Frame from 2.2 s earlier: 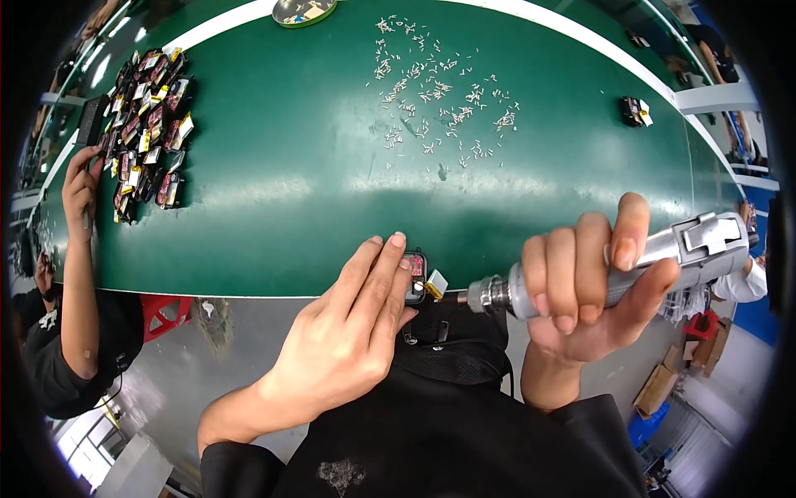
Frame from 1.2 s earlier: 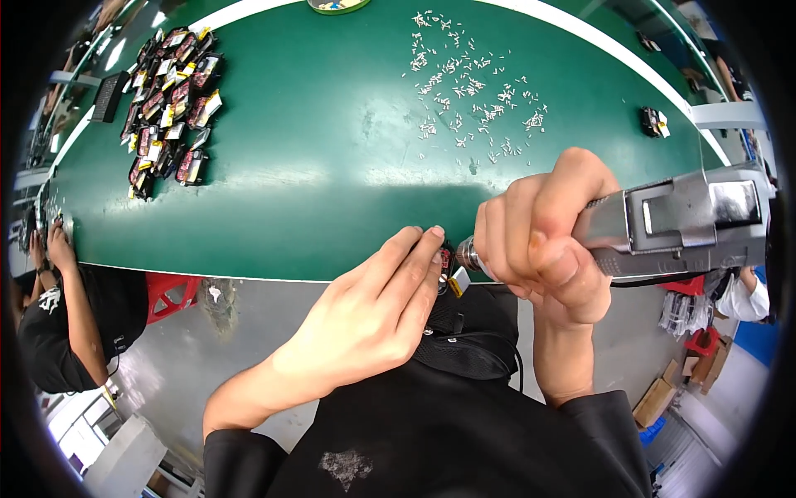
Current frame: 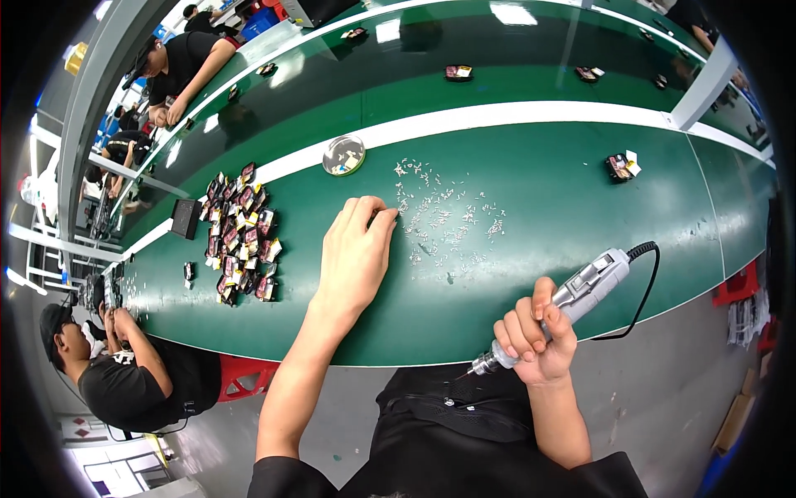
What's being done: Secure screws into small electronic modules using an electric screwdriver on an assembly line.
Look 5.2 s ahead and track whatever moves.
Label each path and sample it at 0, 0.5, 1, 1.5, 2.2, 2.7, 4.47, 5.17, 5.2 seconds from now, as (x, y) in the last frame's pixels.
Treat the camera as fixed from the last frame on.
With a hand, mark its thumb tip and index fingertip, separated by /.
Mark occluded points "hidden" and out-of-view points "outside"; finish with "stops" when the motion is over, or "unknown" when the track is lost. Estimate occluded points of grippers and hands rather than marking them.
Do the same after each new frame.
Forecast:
silver electric screwdriver: (560, 306) (569, 311) (566, 328) (555, 338) (577, 315) (535, 311) hidden (491, 360) (494, 361)
small black electronic module: (459, 72) (459, 72) (459, 72) (459, 72) (459, 72) (459, 72) (357, 337) (409, 334) (414, 334)
left hand: (389, 227)/(390, 215) (378, 249)/(373, 247) (420, 356)/(428, 364) (437, 364)/(445, 375) (398, 324)/(411, 314) (394, 114)/(377, 98) (378, 349)/(382, 328) (411, 341)/(417, 325) (414, 342)/(420, 325)
right hand: (556, 304)/(544, 314) (557, 311)/(549, 320) (626, 287)/(601, 307) (619, 299)/(590, 316) (612, 270)/(591, 290) (515, 310)/(511, 312) unknown

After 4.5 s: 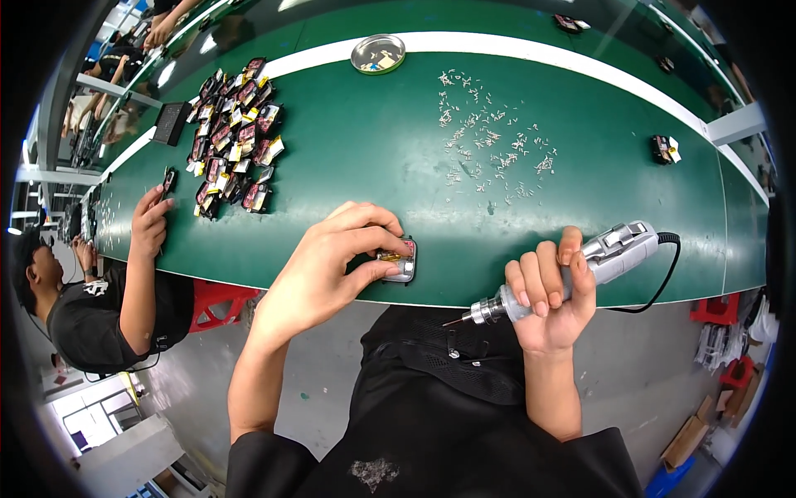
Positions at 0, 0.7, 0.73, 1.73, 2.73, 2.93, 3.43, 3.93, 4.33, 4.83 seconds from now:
silver electric screwdriver: hidden (537, 310) (539, 312) (598, 259) (578, 233) (631, 251) (596, 254) (606, 256) (608, 257) (624, 267)
small black electronic module: (397, 259) (458, 266) (463, 266) (472, 281) (466, 278) (391, 274) hidden hidden hidden hidden
left hand: (392, 280)/(403, 255) (433, 275)/(447, 256) (436, 277)/(450, 256) (441, 308)/(460, 275) (446, 305)/(465, 274) (384, 283)/(397, 243) (344, 162)/(343, 130) (428, 147)/(437, 136) (408, 177)/(404, 176) (435, 280)/(440, 275)

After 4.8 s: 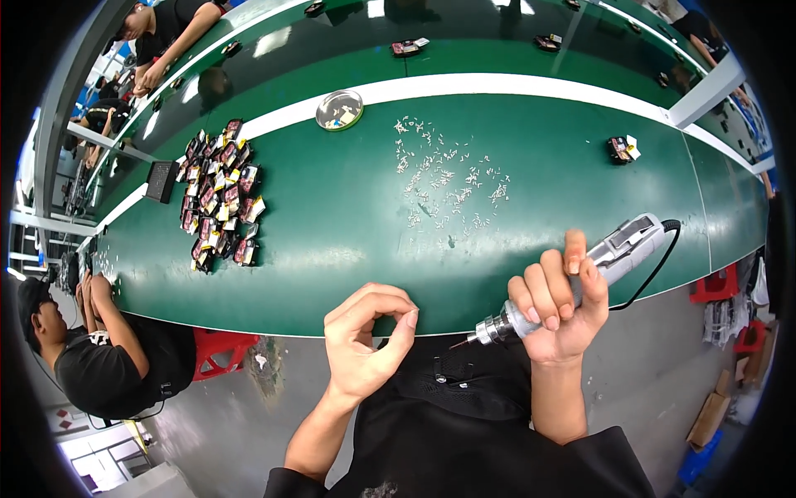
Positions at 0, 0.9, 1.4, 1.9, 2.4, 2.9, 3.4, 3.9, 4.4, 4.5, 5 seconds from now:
silver electric screwdriver: (578, 276) (581, 295) (582, 298) (583, 296) (577, 287) (568, 267) (544, 274) (547, 274) (543, 270) (538, 278) (496, 326)
small black electronic module: (405, 47) (405, 47) (405, 47) (405, 47) (405, 47) (405, 47) (335, 63) (311, 70) (378, 290) (377, 289) (390, 297)
left hand: (408, 313)/(411, 309) (428, 326)/(442, 331) (444, 330)/(464, 336) (454, 328)/(459, 333) (475, 328)/(470, 326) (354, 242)/(350, 248) (347, 77)/(320, 65) (326, 90)/(316, 69) (376, 311)/(372, 277) (375, 304)/(371, 279) (379, 300)/(383, 287)
right hand: (589, 258)/(576, 268) (623, 263)/(609, 275) (639, 257)/(626, 265) (637, 265)/(620, 271) (628, 248)/(612, 257) (596, 238)/(581, 249) (538, 270)/(529, 274) (535, 271)/(529, 276) (543, 254)/(534, 265) (540, 256)/(531, 269) (482, 324)/(480, 327)

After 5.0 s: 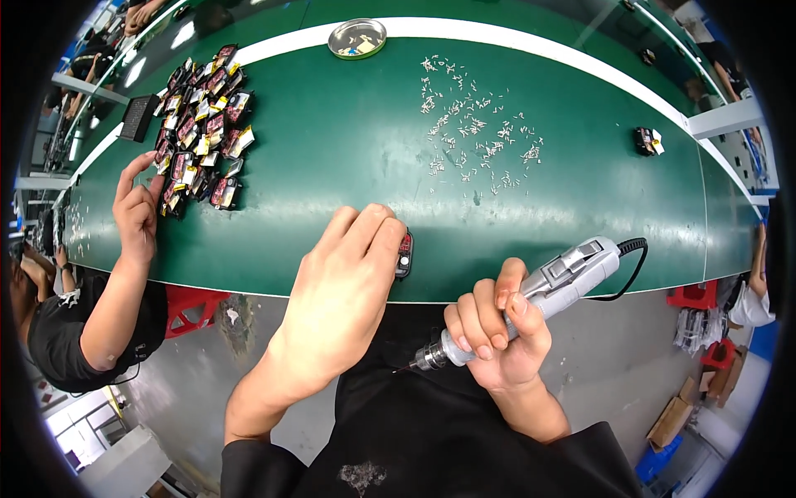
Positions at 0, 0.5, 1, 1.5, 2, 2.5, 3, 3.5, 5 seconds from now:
silver electric screwdriver: (529, 300) (511, 307) (568, 309) (570, 255) (560, 248) (553, 253) (603, 235) (597, 243) (603, 253)
small black electronic module: (403, 254) (444, 274) (446, 281) (449, 282) (448, 281) (450, 284) (414, 287) hidden hidden
left hand: (386, 257)/(395, 241) (419, 294)/(429, 266) (421, 309)/(434, 274) (420, 312)/(430, 273) (419, 306)/(434, 273) (425, 301)/(440, 276) (392, 300)/(409, 266) (208, 134)/(203, 106) (380, 185)/(386, 180)
right hand: (513, 296)/(510, 299) (471, 305)/(470, 308) (574, 311)/(556, 305) (661, 226)/(600, 231) (637, 212)/(579, 223) (552, 244)/(531, 243) (629, 253)/(590, 238) (592, 234)/(575, 245) (600, 241)/(587, 253)

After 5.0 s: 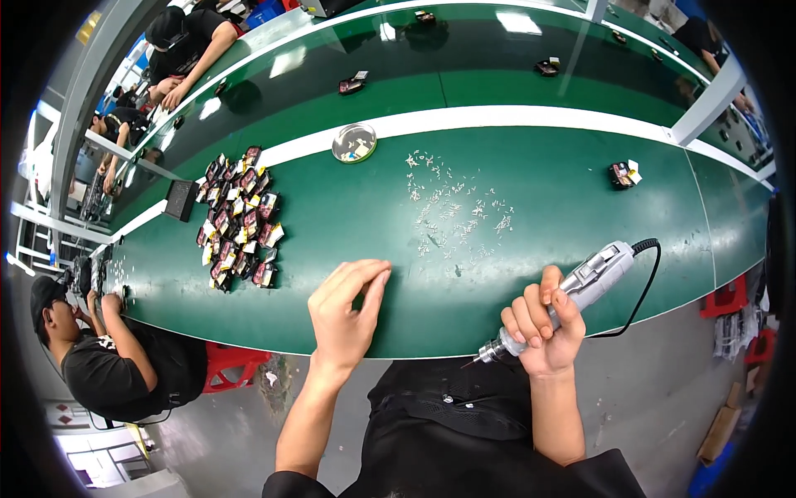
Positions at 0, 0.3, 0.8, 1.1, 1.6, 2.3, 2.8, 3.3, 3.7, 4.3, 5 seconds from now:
silver electric screwdriver: (566, 299) (571, 316) (576, 325) (572, 322) (571, 317) (565, 305) (555, 288) (537, 297) (537, 296) (532, 293) (522, 329)
small black electronic module: (351, 85) (351, 85) (351, 85) (351, 85) (351, 85) (351, 85) (351, 85) (351, 85) (264, 56) (373, 275) (383, 295)
left hand: (379, 268)/(382, 264) (419, 344)/(420, 345) (439, 358)/(442, 359) (441, 359)/(444, 360) (449, 355)/(445, 355) (461, 346)/(452, 346) (340, 225)/(340, 227) (308, 111)/(284, 101) (288, 110)/(283, 100) (370, 302)/(390, 275) (381, 306)/(383, 284)
right hand: (561, 289)/(552, 301) (591, 295)/(576, 308) (607, 296)/(589, 310) (603, 291)/(587, 305) (599, 286)/(582, 300) (596, 269)/(579, 285) (563, 259)/(555, 273) (539, 281)/(531, 294) (534, 281)/(526, 293) (533, 274)/(526, 285) (515, 312)/(512, 322)

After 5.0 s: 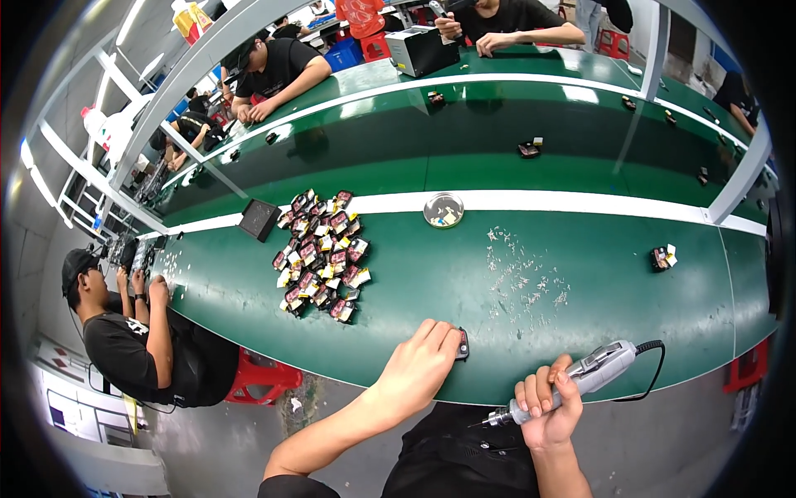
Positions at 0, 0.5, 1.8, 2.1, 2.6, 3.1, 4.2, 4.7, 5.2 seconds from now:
silver electric screwdriver: (566, 385) (539, 403) (584, 362) (573, 355) (554, 356) (565, 360) (593, 360) (596, 364) (591, 372)
small black electronic module: (460, 345) (474, 355) (502, 389) (503, 389) (504, 389) (496, 389) hidden hidden hidden
left hand: (448, 355)/(455, 337) (463, 364)/(472, 347) (476, 410)/(492, 383) (477, 406)/(493, 381) (482, 403)/(495, 383) (474, 405)/(490, 383) (475, 279)/(477, 273) (447, 304)/(441, 308) (458, 367)/(458, 360)
right hand: (562, 371)/(558, 379) (520, 397)/(521, 403) (627, 343)/(594, 349) (613, 331)/(582, 341) (574, 343)/(562, 352) (549, 402)/(548, 376) (583, 362)/(578, 368) (585, 362)/(579, 371) (603, 357)/(592, 366)

